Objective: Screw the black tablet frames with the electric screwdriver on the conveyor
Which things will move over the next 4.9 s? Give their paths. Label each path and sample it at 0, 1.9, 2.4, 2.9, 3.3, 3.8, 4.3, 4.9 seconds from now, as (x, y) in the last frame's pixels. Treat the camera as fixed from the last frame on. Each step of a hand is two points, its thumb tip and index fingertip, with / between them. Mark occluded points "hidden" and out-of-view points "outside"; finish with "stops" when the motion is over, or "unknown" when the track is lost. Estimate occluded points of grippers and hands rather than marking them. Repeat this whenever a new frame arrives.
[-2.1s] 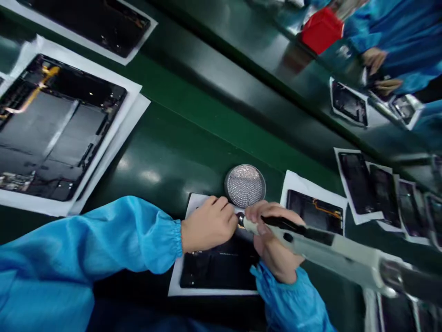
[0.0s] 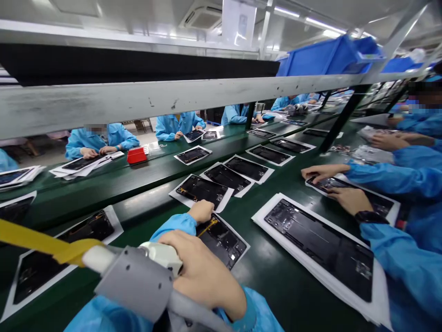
white electric screwdriver: (157, 263) (176, 254) (167, 260) (209, 242) (201, 245) (192, 249) (225, 240) (242, 243)
black tablet frame on white sheet: (221, 242) (221, 242) (221, 242) (221, 242) (221, 242) (221, 242) (214, 268) (227, 294)
black tablet frame on white sheet: (202, 191) hidden hidden hidden outside hidden outside outside
right hand: (161, 279)/(156, 259) (174, 287)/(167, 270) (168, 293)/(165, 279) (196, 277)/(191, 246) unknown

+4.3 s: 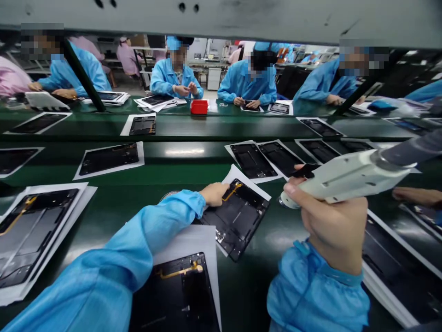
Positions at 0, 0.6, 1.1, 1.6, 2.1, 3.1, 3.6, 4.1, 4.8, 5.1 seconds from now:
white electric screwdriver: (342, 178) (370, 182) (367, 182) hidden hidden (197, 174) (183, 179) (184, 180) (177, 209) (181, 217)
black tablet frame on white sheet: (235, 218) (249, 233) (249, 231) (247, 206) (248, 213) stops
black tablet frame on white sheet: (173, 300) (173, 300) (173, 300) (173, 300) (166, 321) (176, 284) (185, 295) stops
left hand: (225, 201)/(227, 193) (244, 206)/(241, 207) (237, 204)/(236, 200) (232, 189)/(230, 186) (161, 249)/(158, 254) (155, 244)/(162, 245) (163, 248)/(168, 248) (164, 245)/(167, 249) (167, 243)/(169, 250) (172, 244)/(174, 247)
right hand: (285, 184)/(299, 181) (295, 185)/(310, 184) (294, 186)/(304, 185) unknown

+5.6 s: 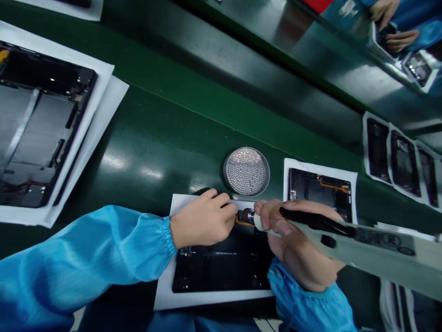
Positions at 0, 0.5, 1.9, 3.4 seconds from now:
white electric screwdriver: (363, 249) (351, 246) (366, 211) (359, 224)
right hand: (277, 221)/(291, 210) (276, 222)/(290, 208) (296, 190)/(318, 177) (287, 208)/(303, 192)

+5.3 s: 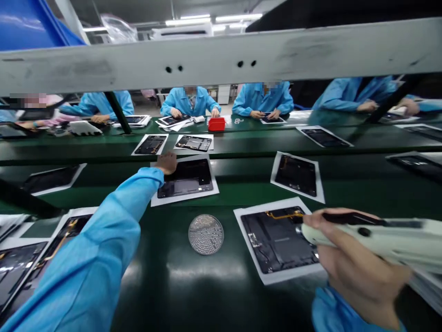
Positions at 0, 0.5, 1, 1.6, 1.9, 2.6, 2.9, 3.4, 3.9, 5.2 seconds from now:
white electric screwdriver: (380, 240) outside outside (392, 260) (340, 245) (212, 207) (228, 207) (234, 211) (226, 222) (237, 249)
black tablet frame on white sheet: (280, 240) (282, 240) (283, 238) (283, 243) (263, 292) (213, 325) (225, 320) (225, 320) (219, 323) outside
black tablet frame on white sheet: (185, 178) (172, 179) stops
left hand: (188, 167)/(186, 161) (240, 242)/(242, 239) (259, 257)/(253, 256) (262, 267)/(256, 266) outside (191, 259)/(195, 261) (202, 253)/(201, 261) (228, 263)/(229, 266) (201, 279)/(205, 273) (216, 273)/(217, 273)
right hand: (314, 219)/(329, 215) (340, 225)/(362, 225) (351, 229)/(376, 229) (317, 232)/(340, 237) (298, 230)/(314, 229) (192, 216)/(194, 208) (209, 213)/(211, 201) (214, 219)/(216, 208) (209, 231)/(208, 220) (220, 254)/(218, 240)

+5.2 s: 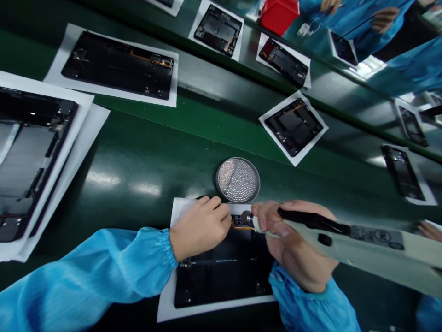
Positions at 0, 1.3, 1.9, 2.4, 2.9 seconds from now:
white electric screwdriver: (359, 247) (328, 240) (326, 196) (321, 190) (337, 233)
left hand: (229, 219)/(226, 217) (226, 236)/(222, 228) (227, 236)/(230, 222) (230, 240)/(232, 221) (226, 235)/(227, 223)
right hand: (277, 223)/(291, 210) (255, 224)/(263, 214) (260, 190)/(273, 174) (252, 185)/(264, 171) (269, 217)/(281, 199)

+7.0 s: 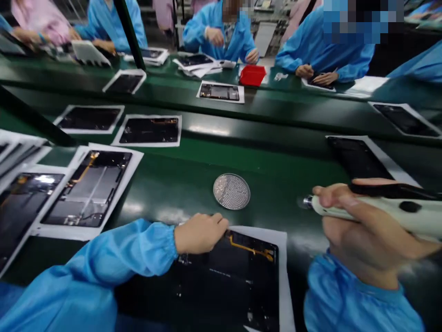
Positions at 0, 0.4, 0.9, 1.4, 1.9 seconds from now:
white electric screwdriver: hidden (284, 172) (262, 179) (258, 180) (280, 218)
black tablet frame on white sheet: (224, 277) (228, 274) (221, 268) (221, 269) (226, 276)
left hand: (212, 235)/(220, 234) (220, 232)/(218, 231) (224, 234)/(223, 236) (224, 232)/(221, 236) (227, 237)/(226, 239)

